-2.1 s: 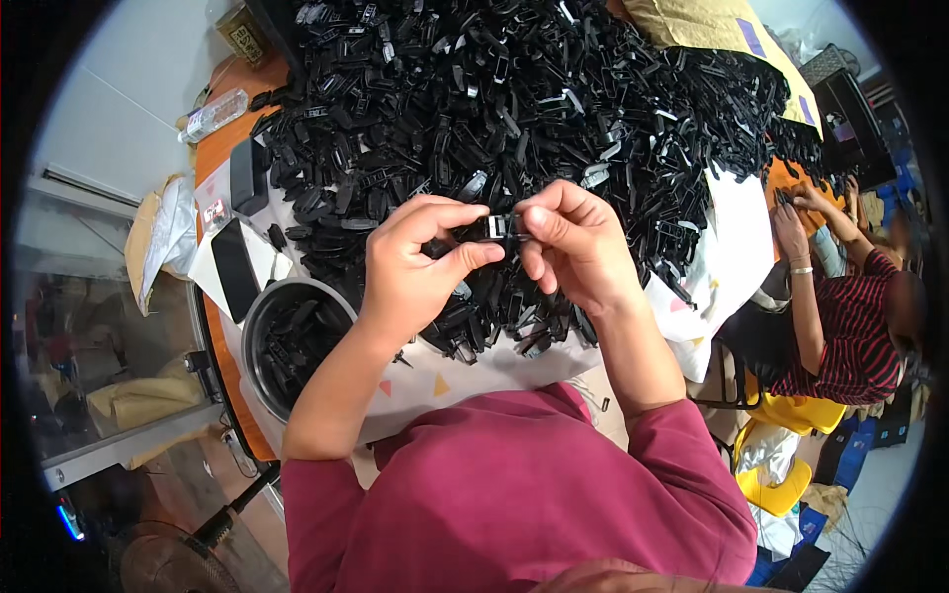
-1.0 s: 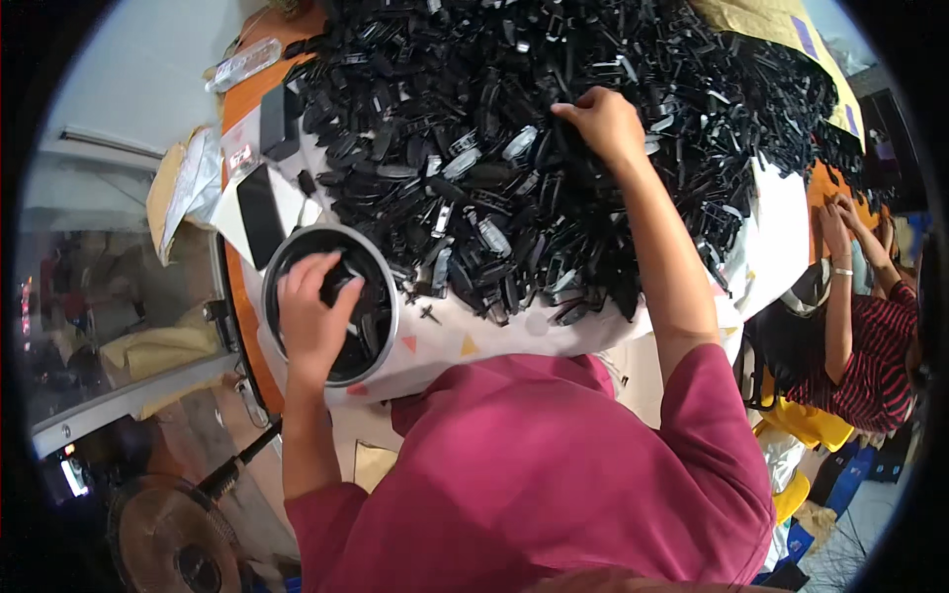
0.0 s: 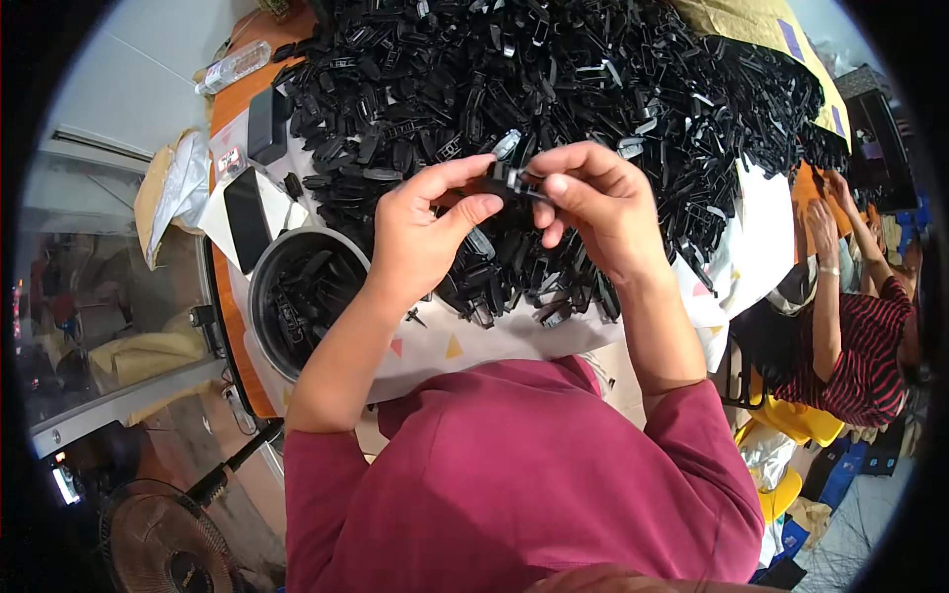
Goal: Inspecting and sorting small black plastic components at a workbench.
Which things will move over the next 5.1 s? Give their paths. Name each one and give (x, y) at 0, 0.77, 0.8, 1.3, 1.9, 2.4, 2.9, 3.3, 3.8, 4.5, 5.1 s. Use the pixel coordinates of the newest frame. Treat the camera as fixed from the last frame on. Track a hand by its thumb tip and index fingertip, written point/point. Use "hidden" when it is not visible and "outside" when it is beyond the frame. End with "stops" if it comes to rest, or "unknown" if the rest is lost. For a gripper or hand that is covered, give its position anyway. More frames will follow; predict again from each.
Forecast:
black plastic clip body: (497, 184) (513, 213) (509, 209) (476, 222) (459, 200) (442, 178) (437, 188) (432, 197) (439, 215) (452, 224) (441, 230)
black plastic clip cover: (531, 185) (528, 218) (522, 215) hidden hidden hidden hidden hidden hidden hidden hidden
black plastic clip body: hidden hidden hidden hidden (436, 144) (491, 159) (508, 178) (502, 185) (513, 187) (510, 203) (501, 227)
black plastic clip cover: hidden hidden hidden hidden (569, 143) (535, 164) (531, 164) (543, 188) (545, 198) (528, 211) (510, 228)
left hand: (493, 199)/(487, 162) (508, 233)/(507, 194) (509, 231)/(508, 191) (441, 193)/(453, 190) (440, 151)/(440, 138) (492, 167)/(477, 158) (497, 208)/(493, 184) (498, 196)/(486, 152) (500, 209)/(490, 168) (510, 226)/(502, 178) (471, 210)/(487, 193)
right hand: (549, 174)/(537, 159) (535, 206)/(535, 205) (530, 207)/(529, 202) (516, 201)/(529, 187) (570, 142)/(566, 123) (541, 182)/(540, 143) (545, 171)/(533, 152) (538, 200)/(543, 155) (559, 217)/(551, 173) (544, 229)/(535, 197) (504, 249)/(507, 223)

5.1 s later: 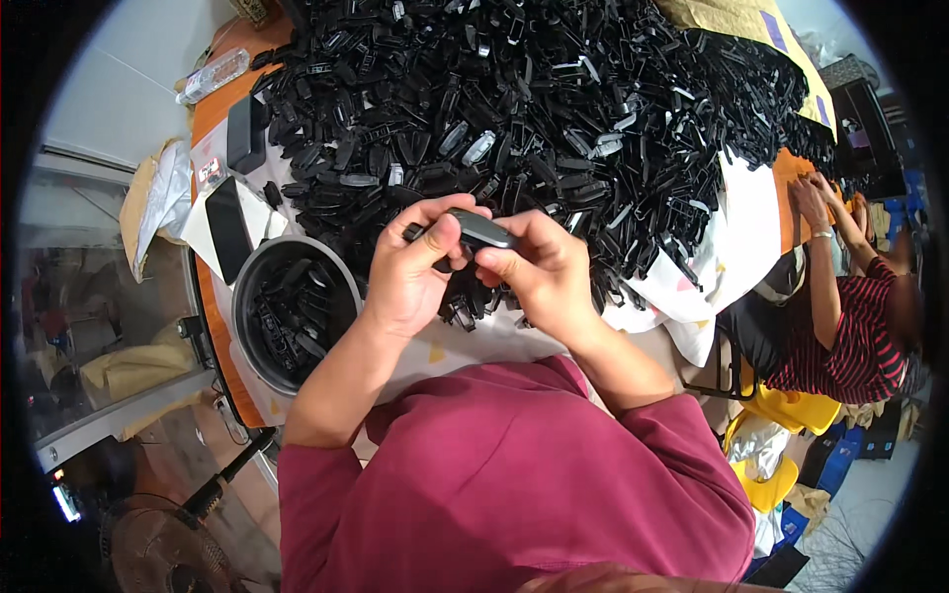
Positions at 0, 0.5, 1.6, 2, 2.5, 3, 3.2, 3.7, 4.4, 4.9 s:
black plastic clip body: hidden hidden (492, 173) (501, 186) (494, 195) (493, 179) (488, 217) hidden hidden hidden
black plastic clip body: hidden hidden hidden hidden hidden hidden hidden hidden (477, 143) (483, 177)
black plastic clip cover: hidden hidden hidden hidden hidden hidden hidden hidden (553, 141) (508, 181)
left hand: (446, 214)/(462, 196) (498, 160)/(483, 154) (495, 199)/(496, 153) (495, 210)/(490, 162) (488, 219)/(483, 181) (494, 193)/(491, 162) (449, 208)/(476, 193) (373, 256)/(355, 230) (482, 147)/(470, 139) (481, 196)/(480, 157)
right hand: (482, 252)/(484, 225) (524, 122)/(533, 117) (551, 155)/(532, 163) (550, 152)/(536, 166) (534, 177)/(541, 188) (512, 195)/(529, 177) (492, 239)/(496, 224) (530, 138)/(522, 124) (557, 128)/(546, 115) (528, 170)/(515, 166)

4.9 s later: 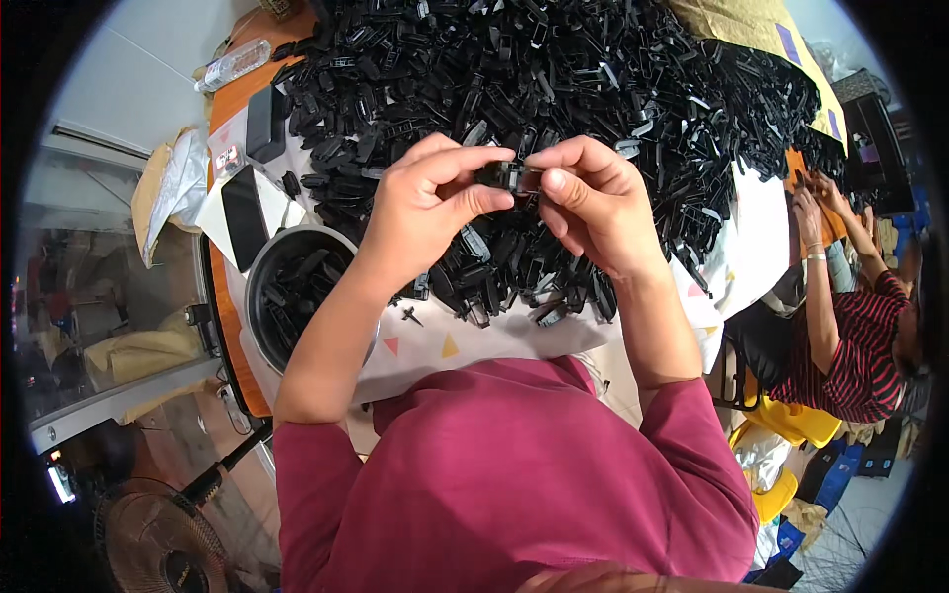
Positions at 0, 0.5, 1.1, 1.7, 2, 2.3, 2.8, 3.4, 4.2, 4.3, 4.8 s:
black plastic clip body: (506, 175) (511, 197) (511, 208) (433, 173) (403, 160) (429, 184) (444, 172) (447, 197) hidden hidden hidden
black plastic clip cover: (531, 179) (537, 199) hidden hidden hidden hidden hidden hidden hidden hidden hidden
black plastic clip body: hidden hidden hidden hidden (423, 130) (473, 139) (491, 152) (505, 181) (511, 192) (500, 192) hidden
black plastic clip cover: hidden hidden hidden hidden (545, 115) (508, 118) (520, 162) hidden hidden hidden hidden
left hand: (503, 193)/(503, 155) (504, 212)/(503, 164) (479, 193)/(495, 185) (465, 137)/(449, 138) (412, 115)/(425, 126) (448, 129)/(465, 117) (502, 180)/(488, 146) (510, 201)/(502, 164) (490, 185)/(501, 162) (473, 177)/(489, 165) (474, 126)/(484, 113)
right hand: (550, 169)/(538, 165) (548, 182)/(549, 189) (506, 221)/(516, 216) (523, 108)/(540, 112) (550, 97)/(552, 95) (517, 112)/(523, 106) (532, 170)/(518, 135) (548, 200)/(533, 169) (512, 207)/(529, 170) (501, 220)/(512, 194) (534, 113)/(544, 110)

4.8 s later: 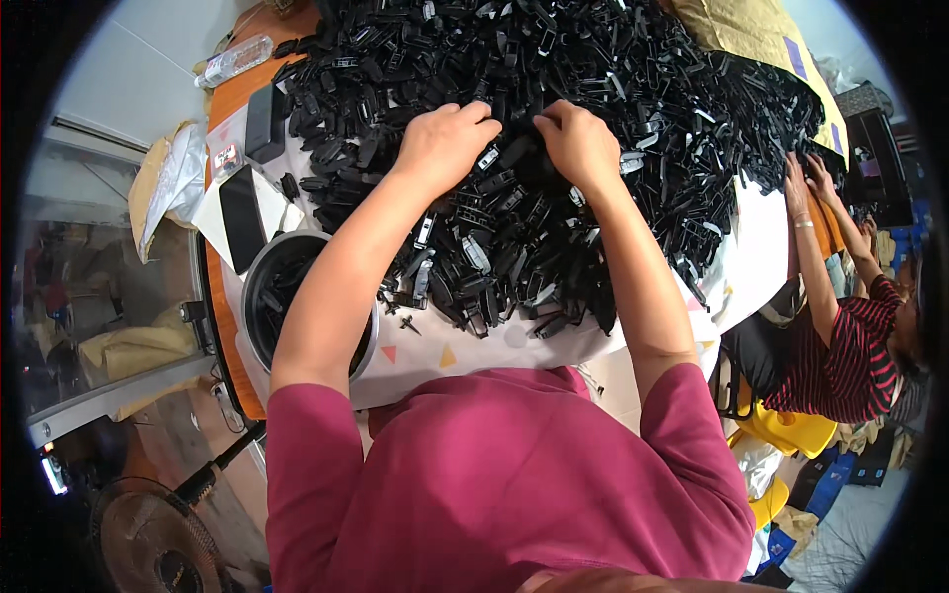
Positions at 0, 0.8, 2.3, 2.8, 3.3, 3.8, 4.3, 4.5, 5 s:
black plastic clip body: hidden (440, 160) (510, 165) (304, 285) hidden hidden hidden hidden hidden
black plastic clip body: hidden hidden hidden hidden hidden (497, 147) (512, 167) (507, 184) (457, 163)
black plastic clip cover: hidden hidden hidden hidden (556, 134) (538, 154) (538, 181) hidden hidden
left hand: (477, 134)/(488, 121) (476, 163)/(460, 147) (519, 177)/(524, 157) (323, 283)/(310, 272) (478, 112)/(456, 107) (511, 171)/(495, 134) (506, 188)/(489, 140) (500, 197)/(496, 164) (431, 140)/(443, 136)
right hand: (538, 122)/(548, 120) (566, 103)/(573, 89) (525, 204)/(535, 165) (567, 106)/(576, 85) (558, 120)/(561, 103) (533, 171)/(540, 138) (551, 189)/(553, 157) (533, 213)/(524, 179) (537, 145)/(542, 132)

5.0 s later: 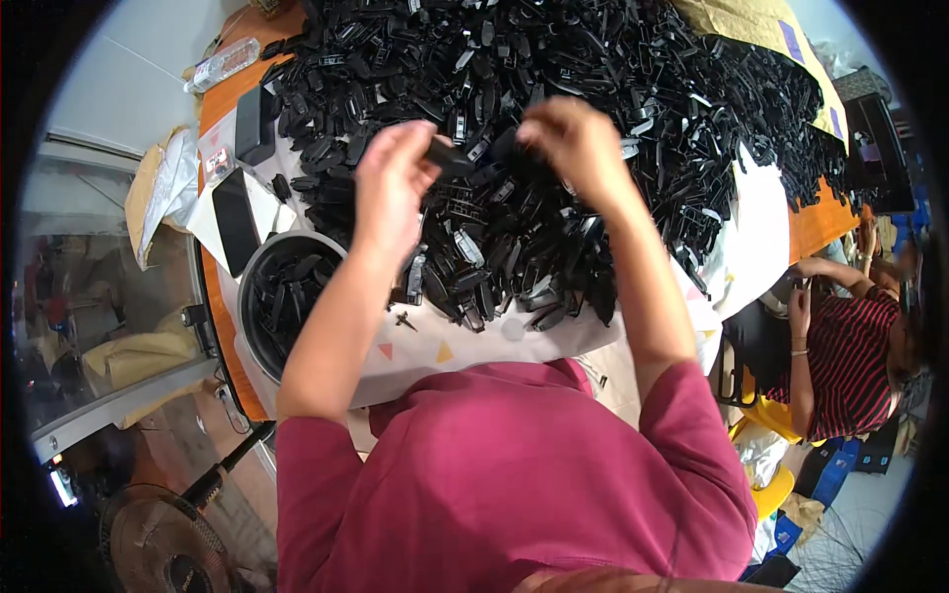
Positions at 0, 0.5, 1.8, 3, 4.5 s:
black plastic clip: hidden hidden (490, 166) (408, 137) hidden
left hand: (421, 132)/(433, 128) (469, 141)/(446, 130) (486, 191)/(476, 148) (410, 95)/(408, 99) (484, 190)/(481, 155)
right hand: (531, 134)/(535, 121) (569, 74)/(576, 62) (524, 184)/(515, 135) (565, 63)/(590, 54) (546, 200)/(523, 160)

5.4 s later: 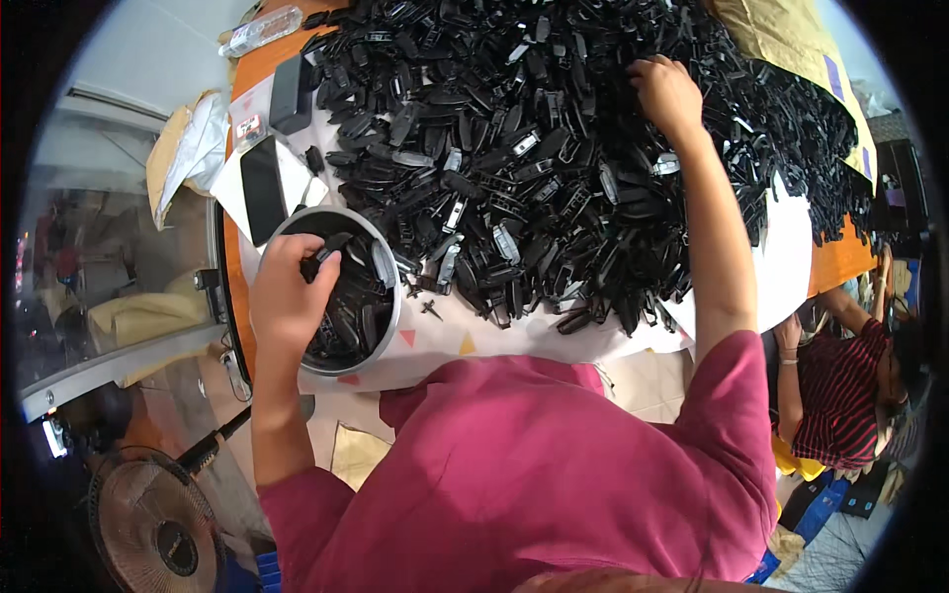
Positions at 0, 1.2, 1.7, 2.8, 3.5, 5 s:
black plastic clip: hidden (539, 181) (535, 209) hidden hidden hidden
black plastic clip cover: hidden hidden hidden hidden (621, 182) (569, 219)
left hand: (338, 257)/(321, 239) (529, 200)/(510, 182) (526, 223)/(523, 188) (513, 219)/(501, 202) (546, 203)/(549, 189) (544, 210)/(551, 189)
right hand: (633, 76)/(629, 67) (586, 180)/(570, 172) (553, 197)/(556, 203) (673, 187)/(685, 175) (614, 189)/(620, 178) (550, 248)/(564, 216)

